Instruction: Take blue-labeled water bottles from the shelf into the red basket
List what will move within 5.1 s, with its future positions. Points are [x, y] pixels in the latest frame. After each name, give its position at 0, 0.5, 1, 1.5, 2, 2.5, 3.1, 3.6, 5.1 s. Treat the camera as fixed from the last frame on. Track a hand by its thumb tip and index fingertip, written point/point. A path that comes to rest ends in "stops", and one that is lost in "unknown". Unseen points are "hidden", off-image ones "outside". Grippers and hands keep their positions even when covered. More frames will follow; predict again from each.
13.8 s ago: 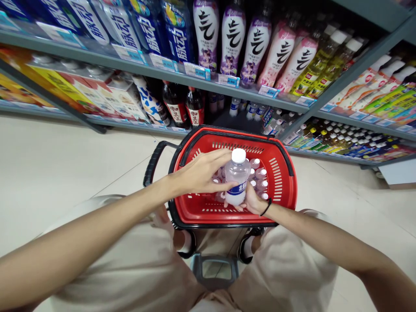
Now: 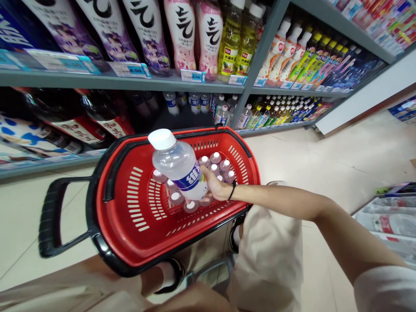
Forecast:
blue-labeled water bottle with white cap: [182, 168] [180, 168] [184, 168] [188, 166] [190, 165] [192, 162] [190, 165] [186, 174] [171, 215]
right hand: [198, 168]/[180, 189] [197, 161]/[181, 187] [200, 167]/[179, 191] [199, 165]/[184, 193] [199, 164]/[181, 189] [201, 161]/[186, 187] [195, 165]/[181, 188] [192, 169]/[184, 197] unknown

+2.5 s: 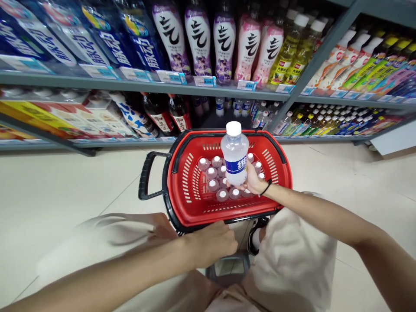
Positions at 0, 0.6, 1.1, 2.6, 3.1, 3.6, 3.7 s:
blue-labeled water bottle with white cap: [235, 156] [234, 158] [229, 165] [207, 198] stops
left hand: [219, 250]/[220, 256] [235, 250]/[225, 253] [200, 157]/[197, 164] [209, 205]/[206, 199] [214, 203]/[211, 199] [218, 198]/[213, 196] [216, 197]/[212, 195]
right hand: [242, 156]/[228, 175] [238, 158]/[224, 175] [235, 161]/[225, 183] unknown

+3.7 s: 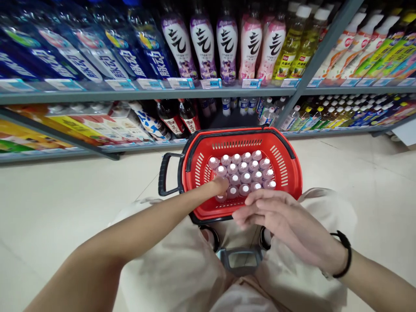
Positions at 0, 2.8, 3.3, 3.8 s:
left hand: [226, 193]/[223, 191] [232, 195]/[226, 195] [232, 195]/[225, 196] [231, 199]/[225, 202]
right hand: [255, 202]/[246, 208] [286, 282]/[248, 289] [306, 226]/[266, 265] [229, 192]/[230, 193]

